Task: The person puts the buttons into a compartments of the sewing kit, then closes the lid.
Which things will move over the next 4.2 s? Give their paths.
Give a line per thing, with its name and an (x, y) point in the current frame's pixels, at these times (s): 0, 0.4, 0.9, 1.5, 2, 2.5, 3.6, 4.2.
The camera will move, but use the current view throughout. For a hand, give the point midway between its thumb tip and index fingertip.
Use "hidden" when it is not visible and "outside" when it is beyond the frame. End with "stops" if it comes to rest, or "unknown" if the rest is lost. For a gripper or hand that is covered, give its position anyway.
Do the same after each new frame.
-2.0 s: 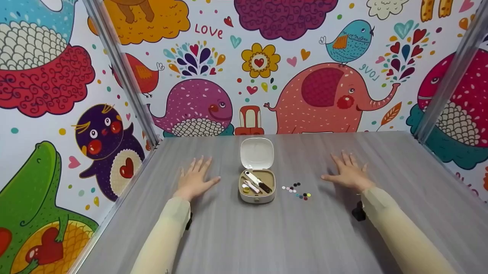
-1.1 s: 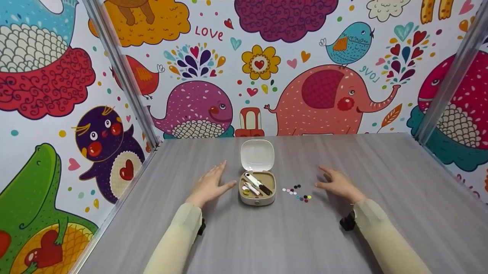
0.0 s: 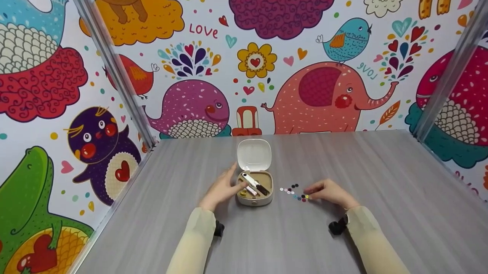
left hand: (242, 176) (245, 180) (244, 183) (246, 188) stops

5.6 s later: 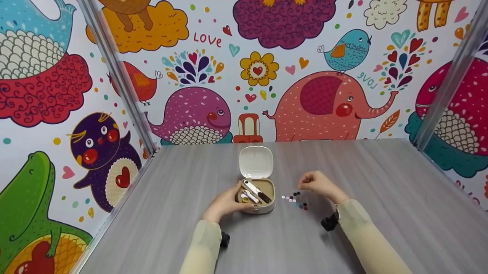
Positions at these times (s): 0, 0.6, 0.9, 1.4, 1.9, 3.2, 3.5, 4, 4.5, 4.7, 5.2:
yellow button: (299, 188) (290, 188) (286, 189) (280, 189) (274, 190) (269, 192) stops
right hand: (299, 191) (290, 191) (286, 191) (279, 192) (274, 193) (269, 196) (269, 196) (291, 190) (305, 201) (304, 204) (302, 205)

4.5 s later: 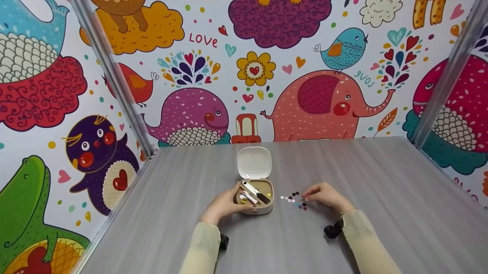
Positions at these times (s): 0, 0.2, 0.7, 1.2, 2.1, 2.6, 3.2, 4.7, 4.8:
black button: (304, 204) (304, 204) (304, 204) (303, 203) (303, 204) (304, 202) (304, 199) (292, 192) (290, 191)
right hand: (303, 201) (303, 204) (301, 205) (302, 206) (304, 206) (303, 204) (303, 202) (292, 195) (290, 195)

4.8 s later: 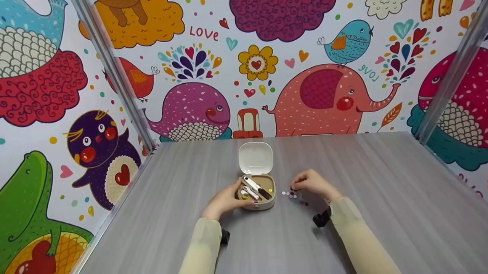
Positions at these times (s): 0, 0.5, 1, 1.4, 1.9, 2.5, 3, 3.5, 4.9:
black button: (291, 187) (281, 186) (276, 184) (270, 185) (268, 187) stops
right hand: (291, 190) (281, 188) (275, 187) (270, 188) (267, 190) (270, 189) (294, 183) (305, 195) (308, 208)

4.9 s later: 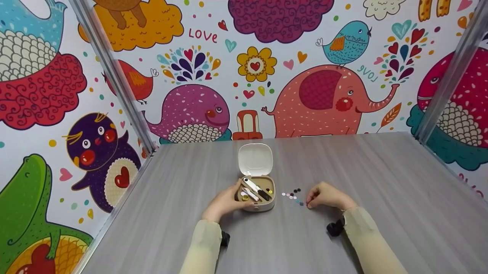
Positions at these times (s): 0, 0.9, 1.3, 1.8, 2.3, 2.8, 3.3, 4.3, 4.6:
red button: (307, 205) (308, 204) (308, 201) (309, 195) (311, 190) (304, 190) (296, 188) (279, 185) (276, 186)
right hand: (308, 209) (309, 206) (309, 202) (310, 197) (312, 193) (304, 192) (296, 191) (280, 188) (277, 189)

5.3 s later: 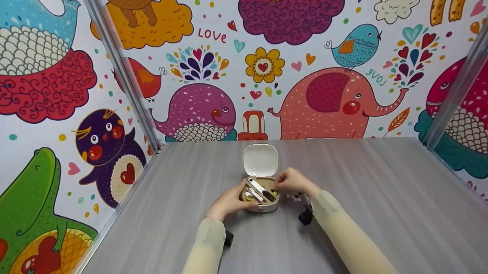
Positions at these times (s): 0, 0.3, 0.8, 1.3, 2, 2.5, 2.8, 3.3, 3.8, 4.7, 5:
black button: (303, 192) (303, 192) (303, 192) (303, 192) (303, 192) (304, 192) (304, 191) (305, 192) (306, 188) (306, 179) (305, 179)
right hand: (276, 192) (276, 192) (278, 190) (300, 189) (303, 194) (304, 196) (305, 196) (305, 195) (306, 191) (307, 182) (305, 181)

